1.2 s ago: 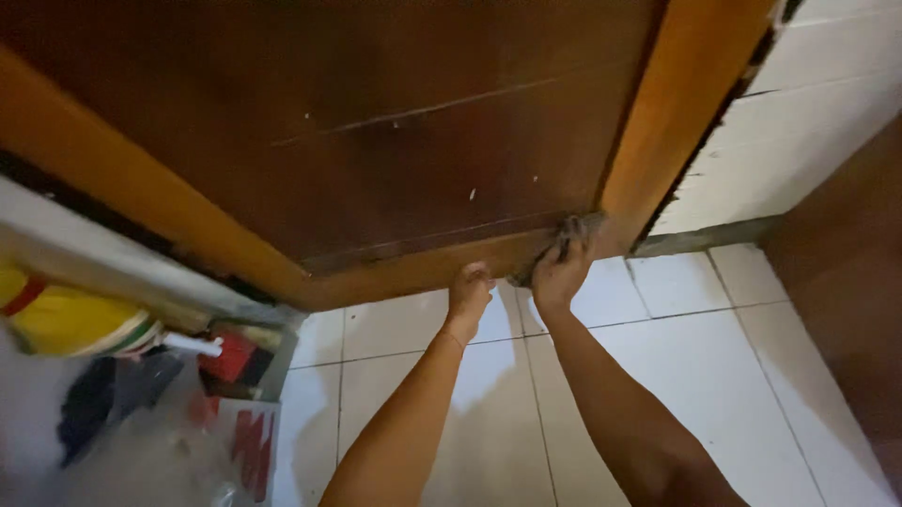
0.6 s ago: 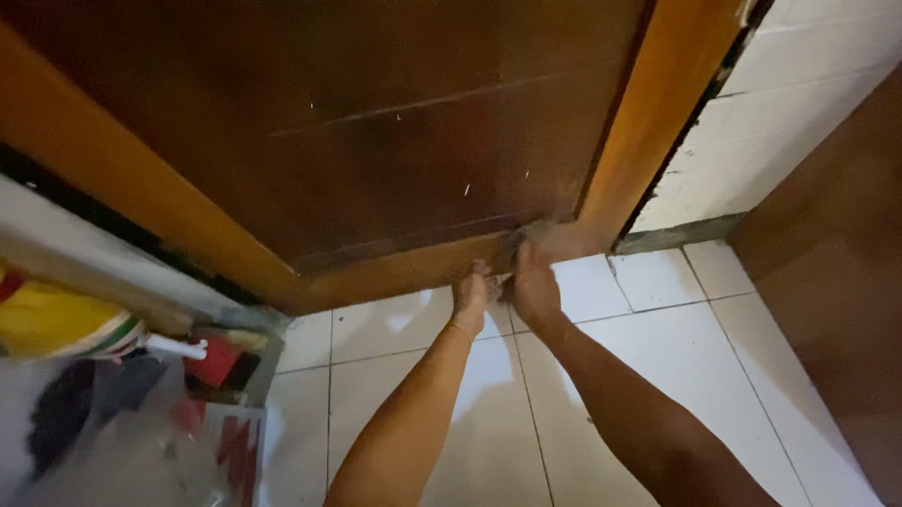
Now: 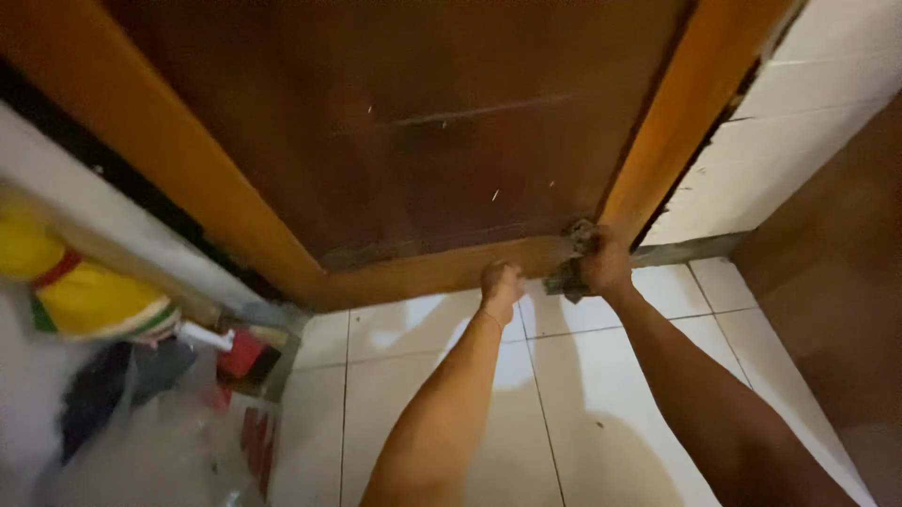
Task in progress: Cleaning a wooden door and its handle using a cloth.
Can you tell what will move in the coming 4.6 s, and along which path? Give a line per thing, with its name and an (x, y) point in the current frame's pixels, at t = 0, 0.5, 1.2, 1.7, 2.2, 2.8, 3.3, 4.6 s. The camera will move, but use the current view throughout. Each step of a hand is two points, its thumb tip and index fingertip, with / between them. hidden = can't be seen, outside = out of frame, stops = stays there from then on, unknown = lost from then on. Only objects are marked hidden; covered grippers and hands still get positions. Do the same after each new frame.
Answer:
grey-green cleaning cloth: (574, 253) (592, 161) (590, 198) (620, 143) (639, 117) (580, 246) (541, 235) (355, 283)
left hand: (516, 264)/(519, 265) (539, 206)/(542, 205) (548, 225)/(568, 226) (543, 216)/(556, 226) (530, 220)/(528, 224) (511, 231)/(518, 242) (474, 244)/(482, 249) (327, 325)/(317, 317)
right hand: (584, 247)/(585, 230) (619, 139)/(650, 127) (619, 187)/(621, 177) (651, 129)/(651, 135) (647, 126)/(659, 107) (585, 247)/(583, 249) (529, 240)/(521, 240) (399, 269)/(391, 263)

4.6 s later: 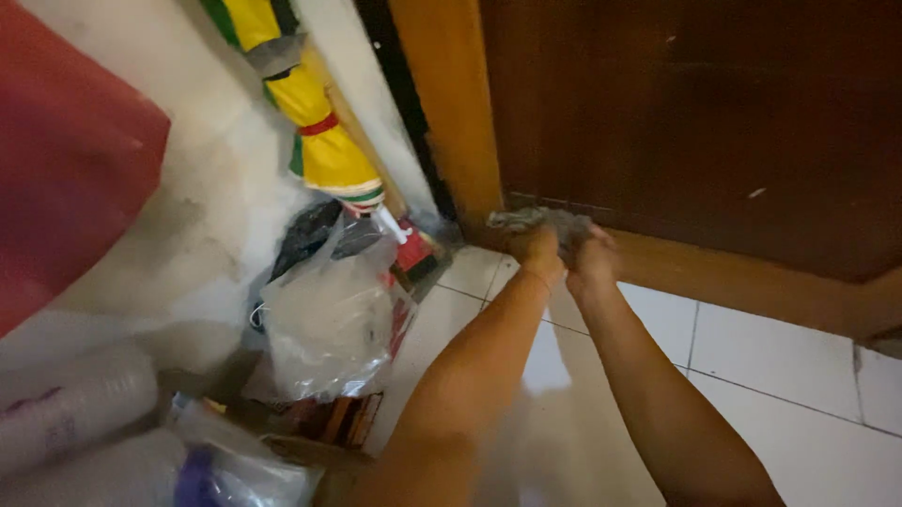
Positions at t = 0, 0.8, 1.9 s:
grey-green cleaning cloth: (550, 223) (499, 173) (655, 90)
left hand: (528, 250)/(515, 239) (517, 190)/(511, 183) (639, 141)/(641, 79)
right hand: (587, 227)/(581, 218) (533, 223)/(522, 195) (627, 197)/(618, 171)

